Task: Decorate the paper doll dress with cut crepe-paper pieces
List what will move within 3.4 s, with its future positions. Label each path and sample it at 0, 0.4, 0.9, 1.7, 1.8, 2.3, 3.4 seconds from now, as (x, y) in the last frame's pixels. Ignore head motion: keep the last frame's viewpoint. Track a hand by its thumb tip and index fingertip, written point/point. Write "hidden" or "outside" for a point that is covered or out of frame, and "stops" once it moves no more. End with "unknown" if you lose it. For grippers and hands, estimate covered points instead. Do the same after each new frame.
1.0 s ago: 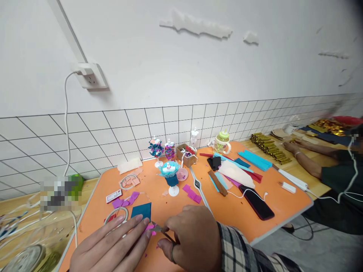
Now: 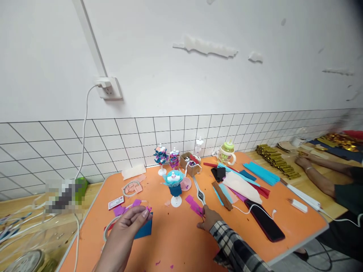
magenta fringed crepe-paper strip: (149, 215) (166, 221) (172, 214) stops
small craft scissors: (202, 215) (194, 215) (187, 216) (179, 224) (179, 225) (175, 227) (169, 224)
left hand: (148, 209)/(146, 211) (167, 216)/(168, 221) (173, 211)/(174, 214) (184, 226)/(186, 232) (183, 227)/(185, 234) (184, 229)/(186, 231) (175, 223)/(179, 225)
right hand: (200, 225)/(204, 217) (190, 225)/(193, 214) (185, 225)/(189, 208) (183, 236)/(180, 227) (183, 233)/(179, 229) (182, 241)/(176, 225) (184, 261)/(179, 246)

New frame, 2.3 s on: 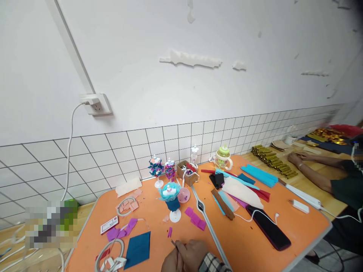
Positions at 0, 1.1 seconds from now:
small craft scissors: (176, 246) (168, 245)
left hand: (185, 248)/(187, 250) (175, 243)/(180, 244)
right hand: (184, 263)/(177, 244) outside/(181, 270)

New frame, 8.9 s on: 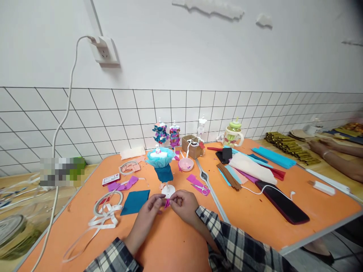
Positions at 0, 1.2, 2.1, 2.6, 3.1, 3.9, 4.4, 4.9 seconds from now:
magenta fringed crepe-paper strip: (167, 202) (166, 204) (165, 204) (169, 201) (173, 195) (166, 203) (161, 179) (160, 174)
left hand: (165, 200)/(168, 200) (160, 200)/(162, 201) (159, 201)/(160, 204) (156, 201)/(158, 202) (155, 201)/(155, 205) (163, 203)/(165, 205) (153, 179)/(154, 183) (153, 172)/(154, 175)
right hand: (171, 204)/(170, 203) (172, 204)/(170, 205) (176, 203)/(176, 202) (184, 197)/(183, 197) (194, 190)/(193, 189) (178, 204)/(168, 189) (165, 180)/(163, 179) (167, 173)/(166, 174)

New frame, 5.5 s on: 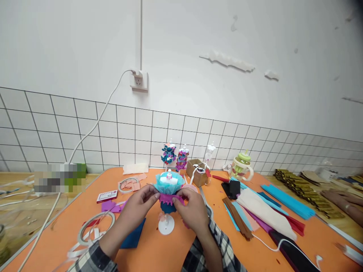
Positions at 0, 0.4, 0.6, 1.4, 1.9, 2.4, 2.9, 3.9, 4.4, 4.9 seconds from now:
magenta fringed crepe-paper strip: (167, 199) (168, 200) (167, 201) (165, 214) (165, 220) (165, 231) (166, 231) (160, 235) (156, 234) (167, 216)
mini mannequin in light-blue and teal paper dress: (168, 196) (168, 196) (168, 196) (165, 213) (165, 219) (166, 229) (166, 230) (162, 234) (158, 232) (168, 214)
left hand: (160, 194)/(159, 199) (161, 195)/(161, 198) (162, 195)/(163, 193) (157, 204)/(164, 199) (157, 210)/(165, 205) (159, 218)/(169, 205) (163, 216)/(171, 207) (168, 220)/(173, 213) (173, 214)/(177, 213) unknown
right hand: (176, 199)/(176, 200) (177, 199)/(177, 200) (177, 200)/(177, 201) (177, 215)/(178, 215) (178, 218)/(176, 212) (173, 222)/(175, 220) (180, 223)/(178, 222) (171, 230)/(169, 214) (168, 233)/(169, 214) (170, 215)/(175, 200)

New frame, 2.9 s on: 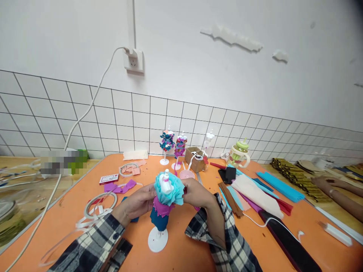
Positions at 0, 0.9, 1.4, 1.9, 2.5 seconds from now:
magenta fringed crepe-paper strip: (162, 208) (156, 211) (152, 210) (162, 195) (159, 190)
mini mannequin in light-blue and teal paper dress: (162, 207) (159, 209) (157, 208) (167, 193) (155, 193)
left hand: (159, 195)/(167, 188) (164, 199)/(169, 193) (168, 193)/(173, 193) unknown
right hand: (175, 202)/(173, 200) (166, 207)/(165, 194) (163, 209)/(164, 194) (165, 194)/(171, 182) (171, 187)/(174, 186)

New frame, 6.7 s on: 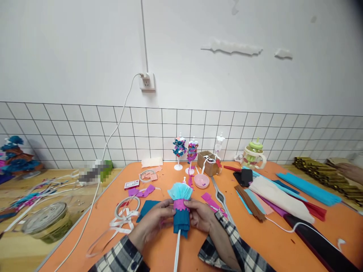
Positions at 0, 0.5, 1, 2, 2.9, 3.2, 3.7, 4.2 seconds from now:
magenta fringed crepe-paper strip: (180, 205) (180, 206) (181, 205) (183, 208) (185, 213) (188, 211) stops
mini mannequin in light-blue and teal paper dress: (181, 210) (181, 211) (182, 210) (182, 214) (186, 220) (187, 218) stops
left hand: (179, 207)/(180, 204) (178, 215)/(179, 201) (175, 222)/(183, 213) (179, 221)/(181, 217) (183, 227)/(186, 222) (182, 226)/(186, 221) (183, 230)/(185, 222) (181, 228)/(184, 214)

